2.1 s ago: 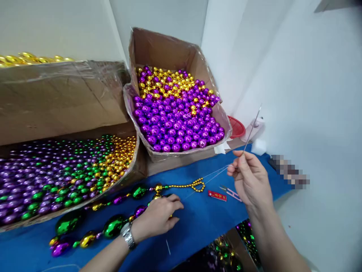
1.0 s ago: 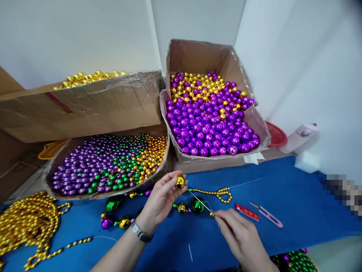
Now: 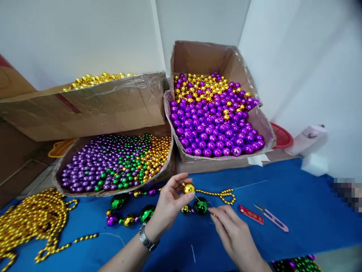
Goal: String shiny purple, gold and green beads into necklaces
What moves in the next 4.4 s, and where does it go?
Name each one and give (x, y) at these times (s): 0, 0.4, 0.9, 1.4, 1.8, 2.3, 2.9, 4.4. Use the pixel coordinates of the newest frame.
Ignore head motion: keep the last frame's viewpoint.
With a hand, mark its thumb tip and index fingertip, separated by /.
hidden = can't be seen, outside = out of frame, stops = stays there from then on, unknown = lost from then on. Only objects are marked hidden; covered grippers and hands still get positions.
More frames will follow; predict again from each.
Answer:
long beading needle: (201, 203) (196, 194) (200, 196) (195, 197) (192, 196) (191, 196) (193, 196) (233, 201)
large gold bead: (189, 190) (205, 206) (208, 209) (204, 208) (201, 208) (202, 206) (202, 206) hidden
small green bead: hidden hidden hidden hidden (154, 169) (173, 177) (174, 180) hidden
left hand: (194, 193)/(188, 176) (175, 182)/(175, 170) (138, 170)/(140, 170) (141, 176)/(146, 176) (154, 170)/(157, 165) (171, 175)/(175, 172) (173, 177)/(178, 175) (231, 200)/(235, 202)
right hand: (217, 219)/(208, 211) (214, 217)/(209, 214) (216, 221)/(213, 217) (214, 218)/(209, 216) (211, 220)/(205, 216) (212, 219)/(206, 215) (212, 218)/(206, 215) (241, 215)/(233, 206)

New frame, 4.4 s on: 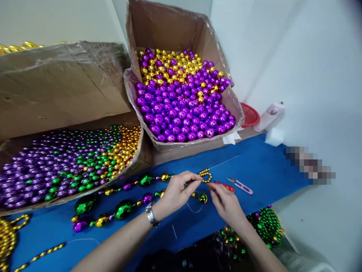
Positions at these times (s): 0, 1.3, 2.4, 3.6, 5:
long beading needle: (205, 182) (258, 155) (225, 173) (227, 216) (220, 216)
partly strung multicolour bead necklace: (127, 200) (129, 198) (135, 198) (134, 196) (134, 200)
large gold bead: hidden (198, 188) (192, 192) (197, 198) hidden
small green bead: hidden (208, 186) (202, 191) (205, 203) (204, 209)
left hand: (201, 182)/(205, 183) (194, 195)/(193, 190) (204, 231)/(209, 225) (201, 205)/(205, 197) (204, 214)/(204, 201)
right hand: (213, 192)/(206, 186) (250, 169)/(245, 167) (230, 191)/(225, 186) (244, 225)/(243, 228) (239, 232)/(230, 223)

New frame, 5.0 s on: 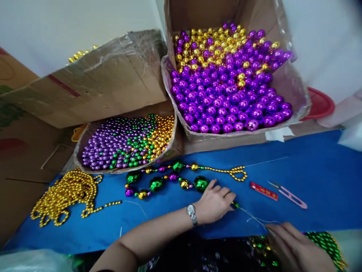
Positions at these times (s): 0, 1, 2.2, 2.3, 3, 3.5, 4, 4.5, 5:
long beading needle: (252, 216) (245, 205) (243, 200) (243, 200) (243, 201) (239, 197) stops
large gold bead: hidden (228, 191) (225, 186) (225, 186) (227, 189) (227, 189) (225, 189) (224, 186) (225, 184)
small green bead: (236, 206) (237, 199) (237, 195) (237, 196) (241, 199) (246, 201) (247, 205) stops
left hand: (235, 210)/(236, 197) (232, 203)/(232, 186) (229, 194)/(229, 181) (229, 194)/(228, 181) (233, 200)/(228, 184) (232, 200)/(227, 184) (231, 200)/(228, 184) (230, 194)/(228, 182) (228, 185)/(228, 180)
right hand: (277, 241)/(264, 228) (261, 217)/(252, 213) (260, 212)/(248, 207) (261, 212)/(250, 209) (259, 211)/(249, 206) (263, 212)/(251, 203) (257, 214)/(249, 209) (257, 215)/(248, 210) (260, 215)/(253, 215)

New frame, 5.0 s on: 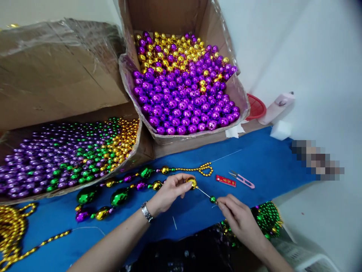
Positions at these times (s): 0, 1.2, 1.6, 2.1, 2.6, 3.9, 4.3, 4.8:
long beading needle: (205, 193) (206, 192) (206, 194) (205, 193) (200, 193) (241, 149) (214, 165) (196, 168)
large gold bead: (192, 184) (192, 183) (193, 185) (192, 185) (196, 190) (186, 177) stops
small green bead: (213, 199) (213, 198) (213, 198) (212, 197) (207, 197) (195, 184) stops
left hand: (194, 185)/(195, 179) (196, 187)/(195, 177) (196, 190)/(196, 179) (196, 192)/(195, 180) (200, 199)/(196, 176) (195, 175)/(202, 173) (181, 159)/(187, 153) (179, 123)/(175, 119)
right hand: (222, 205)/(217, 207) (224, 205)/(217, 203) (223, 204)/(215, 201) (222, 204)/(215, 201) (216, 202)/(210, 202) (220, 180)/(208, 173) (211, 189)/(202, 193) (207, 187)/(199, 187)

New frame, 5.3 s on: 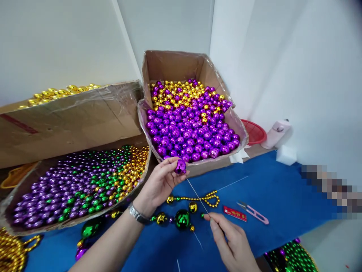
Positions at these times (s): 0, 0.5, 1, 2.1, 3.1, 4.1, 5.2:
long beading needle: (197, 195) (194, 199) (191, 202) (193, 204) (211, 204) (198, 211) (202, 200)
large gold bead: (193, 207) (193, 207) (193, 207) (193, 207) (193, 207) (193, 207) (189, 189)
small green bead: (203, 216) (203, 216) (203, 216) hidden hidden (185, 196) (206, 207)
large purple bead: (180, 166) (176, 181) (175, 185) (186, 195) (219, 218) (209, 223) (214, 218)
left hand: (177, 163)/(180, 159) (176, 182)/(176, 172) (180, 190)/(176, 176) (187, 204)/(192, 195) (209, 221)/(212, 226) (182, 193)/(187, 190) (189, 188)/(190, 181)
right hand: (213, 224)/(204, 219) (212, 228)/(203, 221) (211, 230)/(203, 224) (207, 225)/(198, 221) (228, 233)/(224, 235) (221, 237)/(217, 247) (223, 233)/(220, 240)

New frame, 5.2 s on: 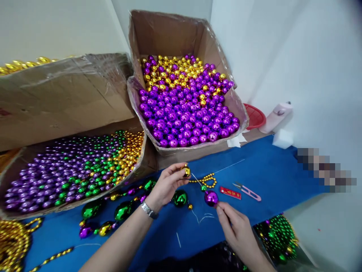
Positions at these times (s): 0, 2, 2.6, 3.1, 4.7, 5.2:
long beading needle: (199, 182) (193, 191) (181, 195) (185, 195) (200, 180) (194, 182)
large gold bead: (187, 172) (189, 189) (178, 194) (181, 194) (194, 210) (199, 213)
small green bead: (204, 189) (197, 197) (188, 200) (190, 200) hidden hidden
large purple bead: (211, 198) (202, 205) (197, 208) (199, 207) hidden (192, 204)
small purple bead: hidden hidden (155, 177) (166, 183) (202, 209) hidden
left hand: (186, 171)/(188, 165) (103, 181)/(104, 183) (153, 176)/(159, 174) (164, 182)/(170, 176) unknown
right hand: (220, 211)/(217, 217) (206, 208)/(206, 194) (206, 211)/(202, 196) (208, 213)/(202, 197) (205, 208)/(201, 201) (201, 205)/(196, 200)

